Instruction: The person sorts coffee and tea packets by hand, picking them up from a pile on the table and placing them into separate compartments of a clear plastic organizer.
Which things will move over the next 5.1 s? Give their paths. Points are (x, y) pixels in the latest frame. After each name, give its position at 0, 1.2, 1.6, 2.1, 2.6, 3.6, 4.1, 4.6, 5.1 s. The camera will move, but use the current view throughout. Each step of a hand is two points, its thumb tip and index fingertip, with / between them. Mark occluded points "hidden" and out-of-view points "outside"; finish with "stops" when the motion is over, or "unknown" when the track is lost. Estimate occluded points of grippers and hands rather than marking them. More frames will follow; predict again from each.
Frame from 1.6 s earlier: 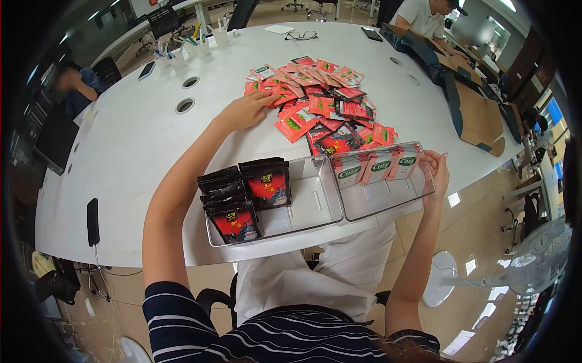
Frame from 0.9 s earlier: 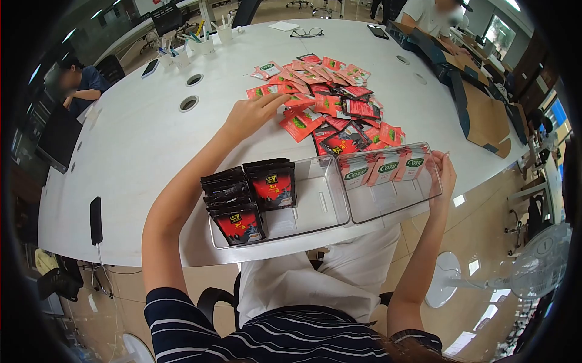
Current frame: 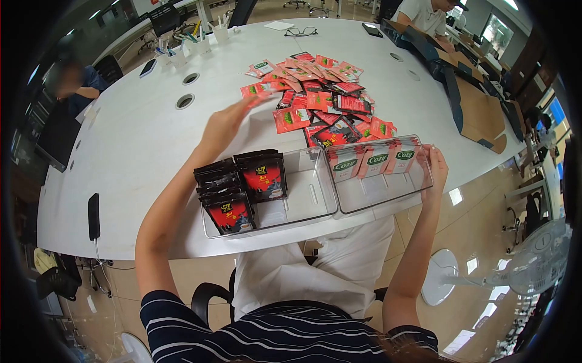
red Cozy tea packet: hidden (145, 182) (146, 181) (153, 176) (159, 169) (151, 183) (307, 246) (364, 217) (366, 180)
red Cozy tea packet: (261, 96) (168, 199) (170, 197) (176, 196) (180, 192) (174, 202) (297, 251) (326, 221) (353, 225)
red Cozy tea packet: hidden (135, 200) (135, 198) (139, 194) (147, 187) (141, 195) (215, 220) (332, 244) (322, 240)
left hand: (246, 112)/(254, 95) (154, 203)/(151, 197) (155, 202)/(153, 197) (160, 199)/(156, 193) (164, 192)/(161, 186) (158, 205)/(157, 201) (282, 244)/(271, 229) (321, 248)/(320, 227) (319, 228)/(326, 210)
right hand: (433, 148)/(424, 146) (452, 164)/(428, 177) (452, 162)/(429, 174) (454, 165)/(429, 179) (450, 153)/(425, 161) (450, 159)/(429, 173) (452, 224)/(432, 215) (363, 221)/(378, 210) (370, 181)/(372, 168)

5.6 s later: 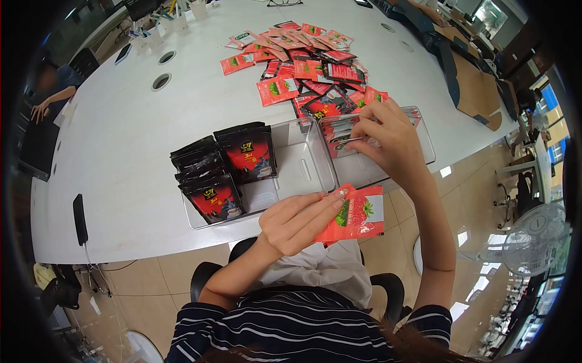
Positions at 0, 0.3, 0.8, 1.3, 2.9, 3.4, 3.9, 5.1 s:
red Cozy tea packet: (358, 213) (359, 215) (360, 215) (360, 217) (373, 138) stops
red Cozy tea packet: (332, 227) (333, 229) (333, 230) (333, 232) (346, 217) (347, 216) (345, 216) (406, 138)
left hand: (333, 217)/(335, 199) (324, 217)/(334, 198) (324, 218)/(335, 198) (324, 216)/(333, 197) (327, 216)/(335, 199) (327, 216)/(335, 199) (327, 216)/(336, 199) (326, 205)/(341, 199)
right hand: (355, 149)/(366, 136) (353, 150)/(365, 124) (342, 152)/(360, 120) (381, 219)/(377, 201) (386, 145)/(389, 141) (389, 146)/(387, 136) (387, 139)/(393, 124) (412, 140)/(420, 127)

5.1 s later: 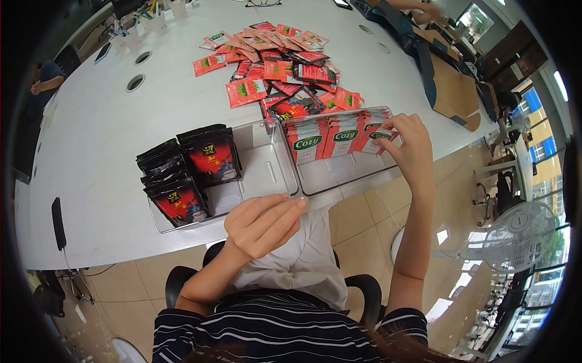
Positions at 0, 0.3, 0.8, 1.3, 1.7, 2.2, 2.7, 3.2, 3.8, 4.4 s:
left hand: (288, 208)/(302, 202) (289, 210)/(301, 204) (291, 211)/(299, 205) (284, 218)/(298, 211) outside unknown
right hand: (382, 141)/(390, 127) (377, 139)/(390, 119) (383, 141)/(396, 129) (463, 191)/(463, 170) unknown

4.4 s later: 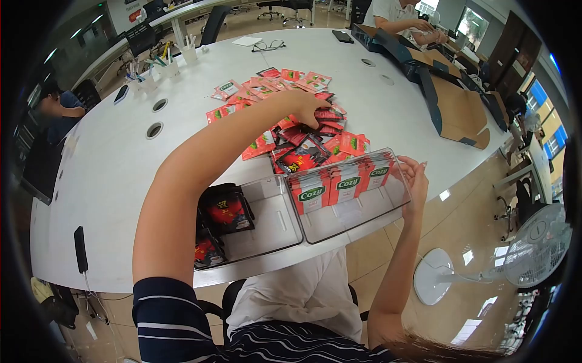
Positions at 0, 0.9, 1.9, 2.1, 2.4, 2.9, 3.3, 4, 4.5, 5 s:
black and red G7 coffee packet: hidden hidden (305, 51) (252, 54) (142, 153) (273, 239) (274, 218) (231, 230) (215, 225) (201, 234)
black and red G7 coffee packet: hidden hidden (295, 78) (255, 90) (178, 187) (308, 276) (284, 298) (149, 224) (153, 228) (160, 237)
black and red G7 coffee packet: hidden hidden (289, 74) (227, 87) (144, 206) (276, 285) (255, 296) (132, 237) (135, 239) (135, 246)
left hand: (312, 129)/(326, 105) (327, 115)/(327, 101) (290, 77)/(287, 60) (223, 83)/(213, 67) (138, 207)/(125, 169) (273, 288)/(254, 246) (253, 296)/(242, 262) (132, 240)/(133, 231) (133, 242)/(134, 230) (130, 247)/(121, 230)
right hand: (423, 162)/(399, 159) (418, 165)/(400, 161) (412, 167)/(401, 163) (413, 168)/(402, 164) (416, 204)/(409, 196) (293, 247)/(294, 242) (290, 223)/(290, 209) (248, 230)/(234, 212) (228, 219)/(219, 204) (190, 239)/(185, 223)

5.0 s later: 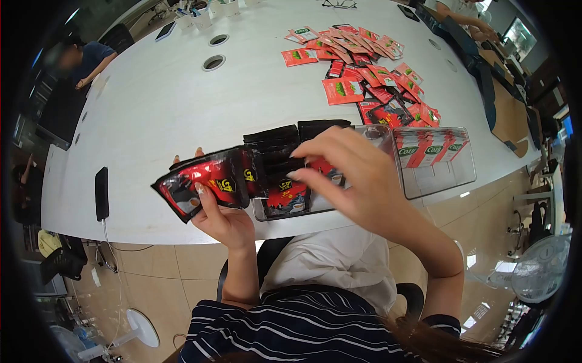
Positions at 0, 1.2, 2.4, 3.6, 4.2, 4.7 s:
black and red G7 coffee packet: (238, 174) (333, 177) (348, 177) (348, 177) hidden hidden
black and red G7 coffee packet: (200, 184) (204, 181) (266, 225) (370, 159) (329, 175) (334, 175)
left hand: (196, 186)/(179, 163) (169, 203)/(174, 164) (222, 279)/(230, 221) (213, 182)/(214, 158) (284, 192)/(244, 130) (276, 192)/(236, 128)
right hand: (304, 177)/(307, 154) (340, 181)/(341, 146) (333, 219)/(346, 207) (409, 170)/(415, 164) (340, 191)/(333, 109) (349, 189)/(361, 104)

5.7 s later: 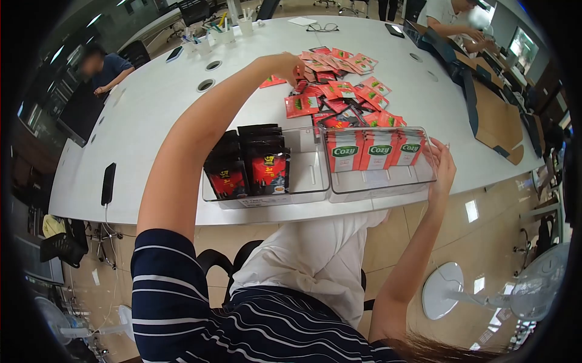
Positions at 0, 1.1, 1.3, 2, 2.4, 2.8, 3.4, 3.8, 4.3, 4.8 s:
pale pink Cozy tea packet: hidden hidden hidden hidden (340, 48) (376, 194) (355, 210) (360, 161) (340, 156) (337, 152)
bunch of pale pink Cozy tea packets: hidden hidden hidden (340, 66) (308, 69) (340, 213) (324, 219) (338, 220) (336, 220) (332, 212)
left hand: (290, 89)/(300, 77) (314, 74)/(328, 62) (317, 70)/(335, 60) (329, 67)/(336, 64) (313, 65)/(317, 50) (333, 216)/(334, 206) (309, 224)/(325, 206) (318, 224)/(332, 210) (317, 224)/(332, 208) (313, 221)/(320, 201)
right hand: (447, 145)/(432, 139) (437, 146)/(430, 140) (437, 147)/(429, 140) (439, 148)/(431, 141) (440, 150)/(432, 144) (383, 205)/(402, 185) (371, 207)/(378, 197) (382, 158)/(383, 150) (358, 172)/(356, 167) (359, 177)/(355, 171)

